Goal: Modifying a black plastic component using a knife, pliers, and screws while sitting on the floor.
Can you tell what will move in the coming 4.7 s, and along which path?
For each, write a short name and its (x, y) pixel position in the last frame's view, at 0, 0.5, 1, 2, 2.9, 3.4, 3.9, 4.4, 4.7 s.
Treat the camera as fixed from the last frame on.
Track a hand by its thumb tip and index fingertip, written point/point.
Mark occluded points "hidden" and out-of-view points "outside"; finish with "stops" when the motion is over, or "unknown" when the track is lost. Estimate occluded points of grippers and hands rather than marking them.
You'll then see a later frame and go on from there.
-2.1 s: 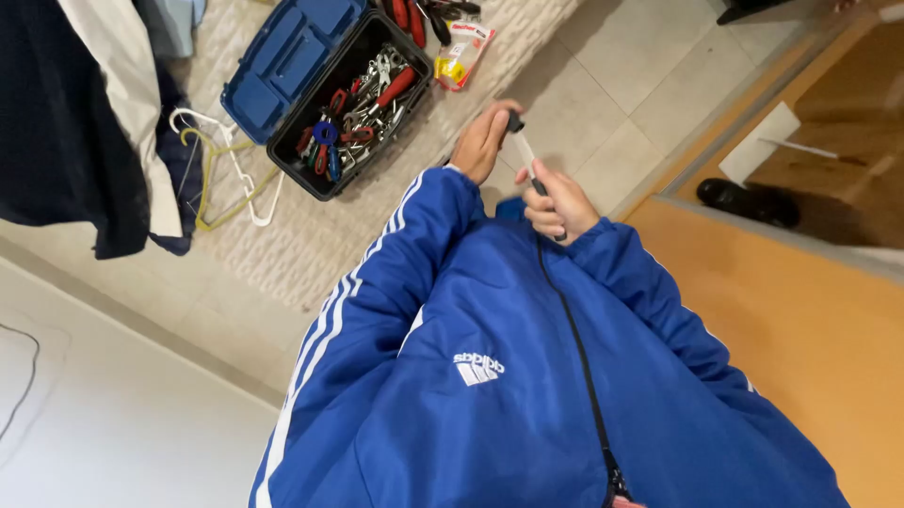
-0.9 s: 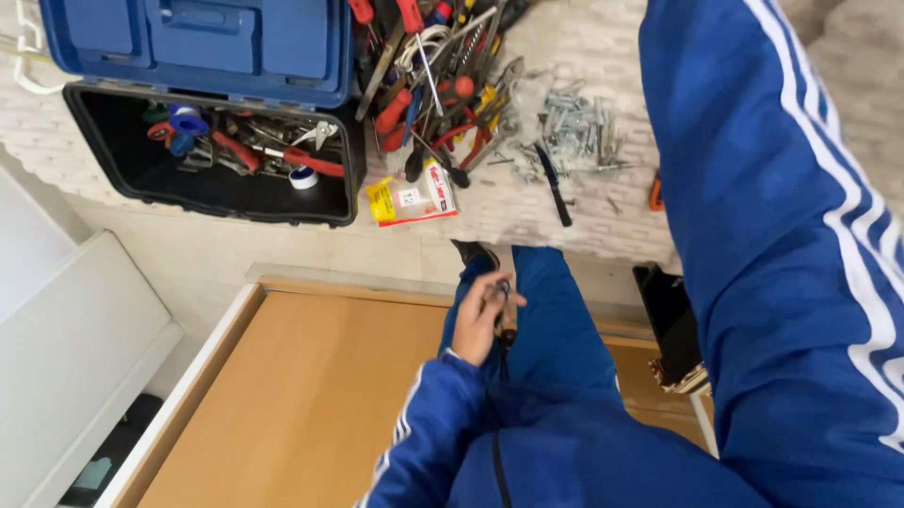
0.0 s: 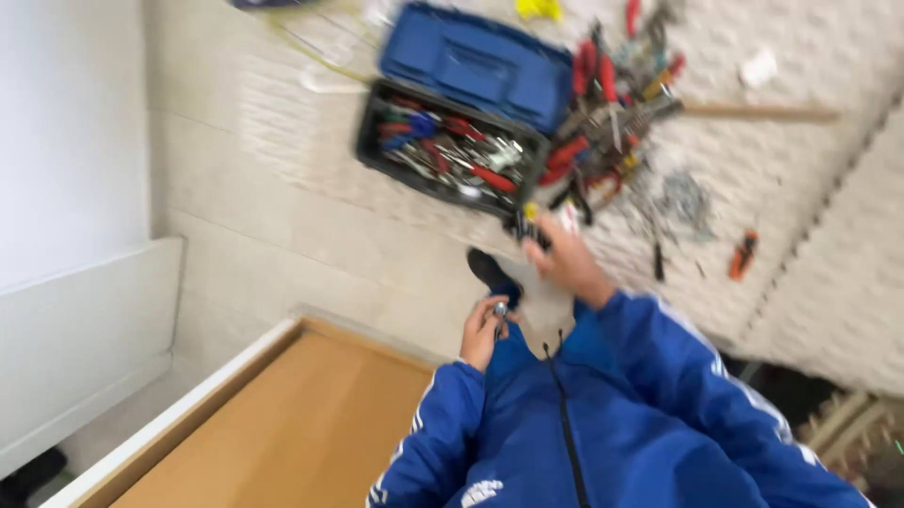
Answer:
black plastic component with metal fitting: (499, 313) (440, 352) (441, 356) (452, 368) (489, 369) (529, 350) (566, 311) (569, 312) (572, 316)
black-handled knife: (657, 251) (657, 251) (657, 251) (657, 251) (657, 251) (657, 251) (606, 303) (641, 357) (617, 395)
black remote control: (531, 233) (512, 333) (526, 342) (524, 361) (591, 334) (747, 228) hidden hidden hidden
left hand: (501, 312)/(509, 300) (439, 354)/(440, 338) (438, 360)/(442, 348) (448, 365)/(455, 356) (486, 375)/(491, 358) (532, 354)/(531, 331) (577, 319)/(564, 290) (587, 323)/(571, 294) (591, 328)/(571, 295)
right hand: (527, 245)/(529, 225) (510, 343)/(509, 328) (516, 333)/(512, 330) (507, 347)/(503, 349) (605, 330)/(596, 321) (748, 246)/(762, 223) (608, 305)/(620, 296) (655, 345)/(659, 327) (639, 370)/(633, 344)

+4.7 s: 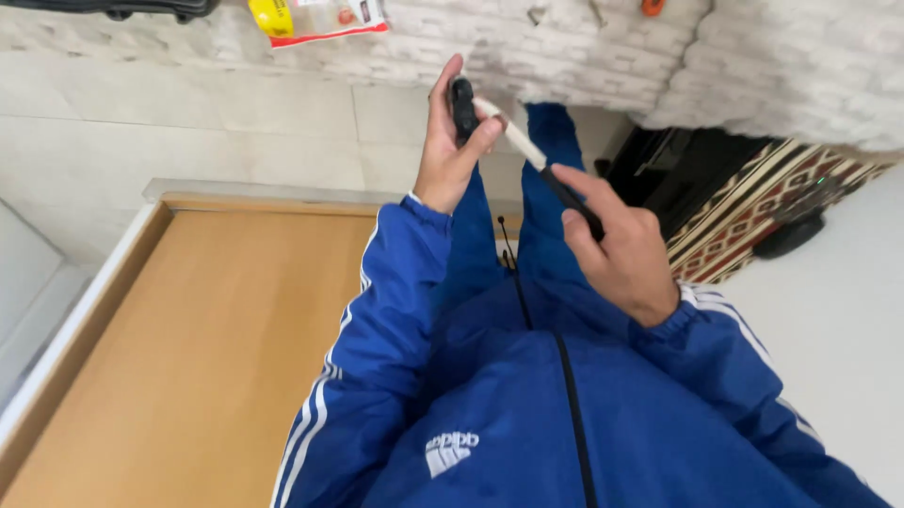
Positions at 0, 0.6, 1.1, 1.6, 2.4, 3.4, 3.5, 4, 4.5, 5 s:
black plastic component with metal fitting: (462, 110) (471, 118) (473, 129) (475, 194) (475, 203) (438, 309) (425, 250) (435, 277) (473, 252) (475, 235)
black-handled knife: (547, 171) (553, 156) (553, 184) (525, 290) (484, 318) (479, 408) (488, 390) (488, 493) (464, 468) (495, 345)
left hand: (494, 129)/(457, 64) (498, 126)/(465, 76) (492, 135)/(471, 88) (464, 184)/(494, 173) (465, 193)/(472, 197) (433, 314)/(442, 285) (400, 259)/(418, 221) (411, 256)/(448, 251) (456, 232)/(466, 241) (469, 224)/(488, 225)
right hand: (568, 213)/(561, 168) (561, 202)/(554, 156) (560, 216)/(551, 173) (536, 261)/(516, 270) (510, 279)/(533, 258) (491, 303)/(498, 345) (502, 301)/(496, 333) (526, 387)/(538, 365) (535, 363)/(507, 335) (549, 285)/(510, 262)

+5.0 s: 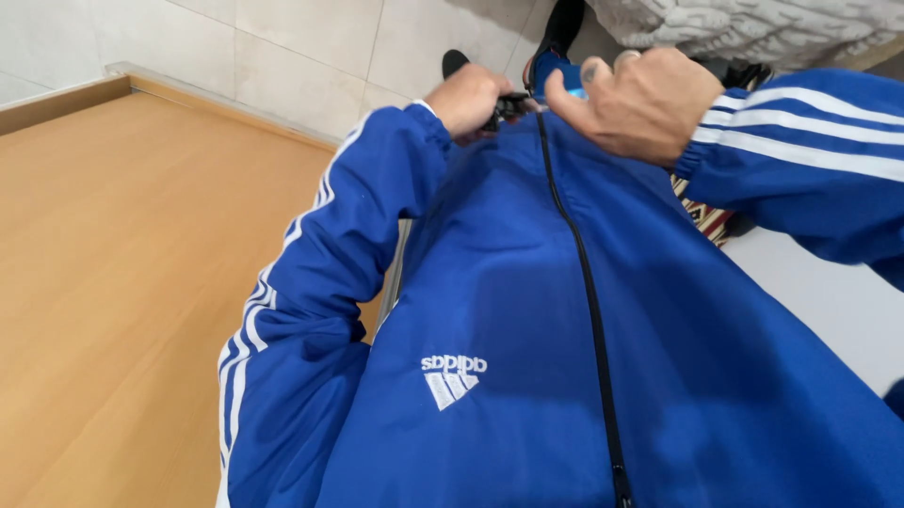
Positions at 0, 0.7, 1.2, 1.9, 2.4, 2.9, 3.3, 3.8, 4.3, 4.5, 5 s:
black plastic component with metal fitting: (506, 107) (511, 100) (506, 42) (515, 42) (506, 93) (500, 59) (495, 53) (499, 68) (452, 18) (430, 42) (438, 39)
black-handled knife: (554, 99) (542, 102) (543, 69) (533, 65) (541, 91) (521, 78) (514, 90) (541, 69) (511, 87) (550, 71) (541, 84)
left hand: (504, 88)/(519, 102) (507, 70)/(509, 98) (489, 21)/(507, 24) (507, 32)/(513, 22) (505, 66)/(499, 76) (493, 40)/(491, 50) (486, 26)/(488, 32) (497, 22)/(490, 64) (457, 17)/outside outside outside
right hand: (593, 102)/(562, 71) (549, 116)/(573, 101) (543, 83)/(549, 120) (533, 82)/(558, 129) (544, 76)/(574, 70) (523, 95)/(542, 113) (506, 104)/(530, 132) (517, 61)/(546, 62) (514, 93)/(521, 150) (533, 93)/(516, 113) (553, 110)/(534, 149)

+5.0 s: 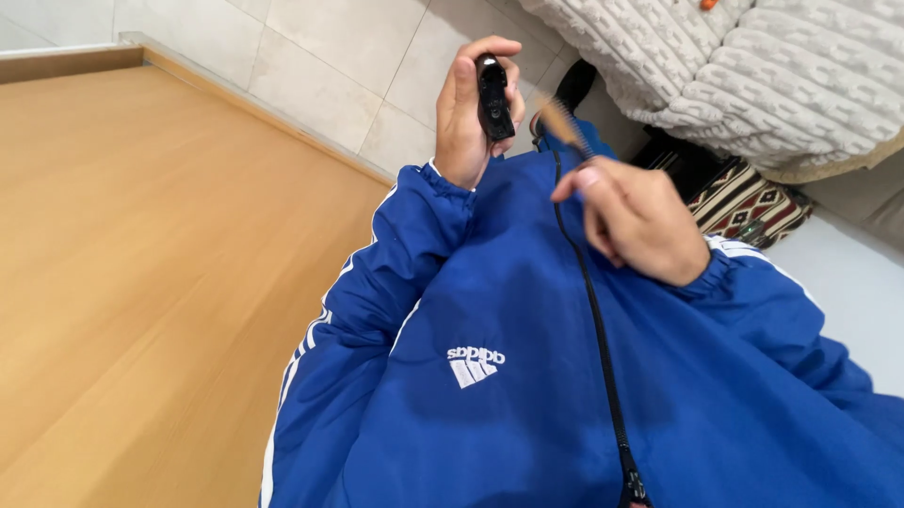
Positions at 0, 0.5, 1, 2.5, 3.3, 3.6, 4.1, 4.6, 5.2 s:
black plastic component with metal fitting: (493, 99) (508, 103) (524, 127) (541, 87) (528, 94) (504, 116) (526, 109) (474, 88) (485, 83)
black-handled knife: (579, 151) (553, 139) (564, 126) (558, 99) (532, 112) (522, 125) (532, 129) (590, 140) (575, 131)
left hand: (455, 62)/(513, 46) (482, 71)/(527, 53) (531, 97)/(513, 140) (539, 62)/(523, 89) (520, 83)/(516, 80) (504, 84)/(501, 100) (533, 98)/(528, 87) (430, 44)/(486, 48) (439, 45)/(489, 43)
right hand: (588, 175)/(564, 204) (557, 155)/(547, 165) (576, 138)/(592, 110) (556, 111)/(588, 117) (535, 108)/(533, 161) (523, 139)/(556, 134) (540, 120)/(534, 177) (582, 153)/(558, 147) (607, 156)/(580, 125)

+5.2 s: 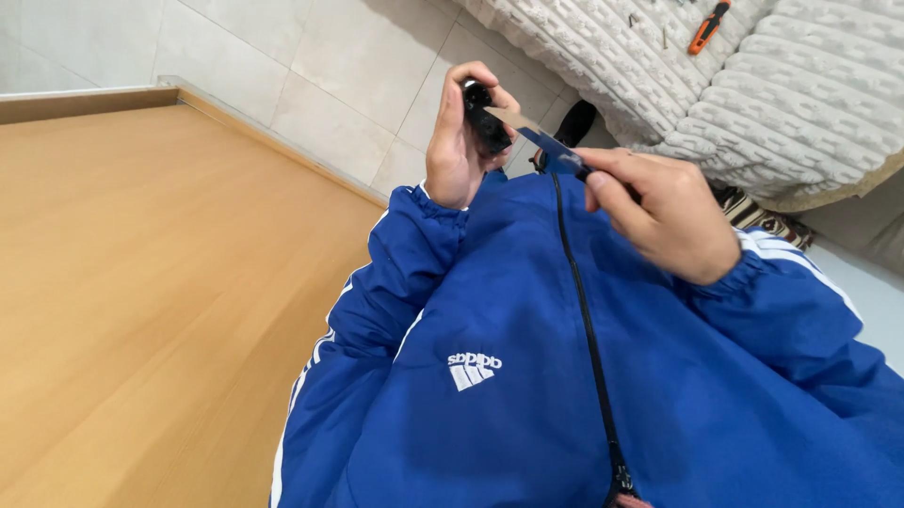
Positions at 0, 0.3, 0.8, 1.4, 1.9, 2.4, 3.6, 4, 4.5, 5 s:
black plastic component with metal fitting: (484, 116) (484, 114) (491, 116) (491, 137) (502, 157) (512, 158) (473, 148) (473, 150) (481, 144) (482, 152)
black-handled knife: (568, 158) (561, 158) (548, 152) (536, 145) (543, 160) (672, 120) (577, 174) (571, 170) (561, 162) (564, 177)
left hand: (442, 83)/(488, 81) (445, 90)/(482, 76) (455, 96)/(491, 87) (484, 95)/(506, 113) (514, 110)/(510, 155) (480, 105)/(532, 122) (496, 156)/(474, 116) (504, 157)/(475, 118) (476, 141)/(489, 86) (451, 113)/(493, 121)
right hand: (598, 180)/(573, 152) (574, 184)/(558, 148) (569, 189)/(555, 147) (588, 172)/(560, 132) (585, 178)/(570, 135) (704, 136)/(690, 108) (590, 198)/(577, 161) (583, 193)/(572, 161) (583, 192)/(568, 158) (572, 195)/(562, 177)

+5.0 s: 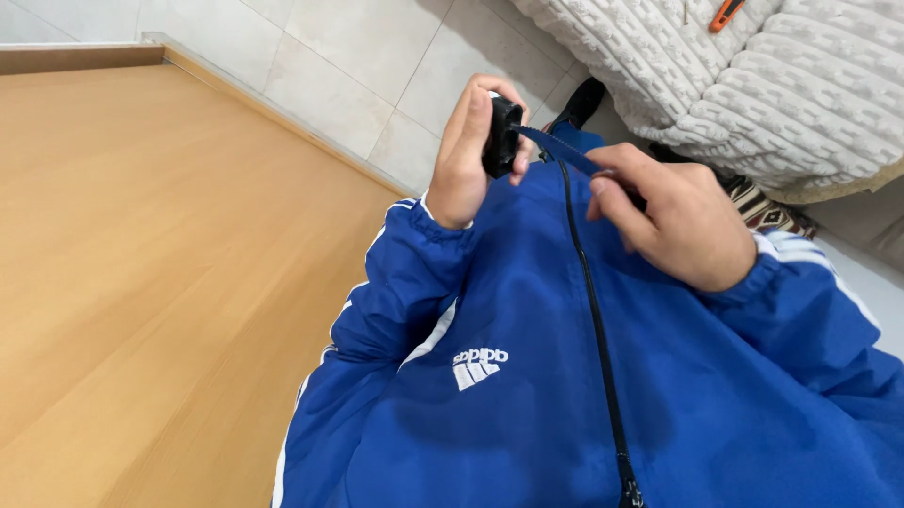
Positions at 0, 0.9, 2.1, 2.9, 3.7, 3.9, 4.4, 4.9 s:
black plastic component with metal fitting: (501, 135) (515, 129) (509, 100) (502, 72) (472, 85) (476, 78) (478, 79) (490, 80)
black-handled knife: (588, 167) (549, 136) (536, 125) (521, 100) (546, 112) (566, 97) (560, 151) (569, 130)
left hand: (471, 92)/(514, 102) (501, 92)/(517, 111) (495, 71)/(514, 77) (496, 77)/(501, 61) (432, 36)/(492, 49) (435, 34)/(493, 43) (438, 32)/(492, 54) (482, 65)/(490, 27)
right hand: (595, 186)/(584, 167) (551, 146)/(554, 148) (547, 123)/(540, 165) (533, 109)/(527, 163) (549, 132)/(533, 146) (565, 113)/(548, 128) (559, 162)/(545, 174) (561, 145)/(553, 155)

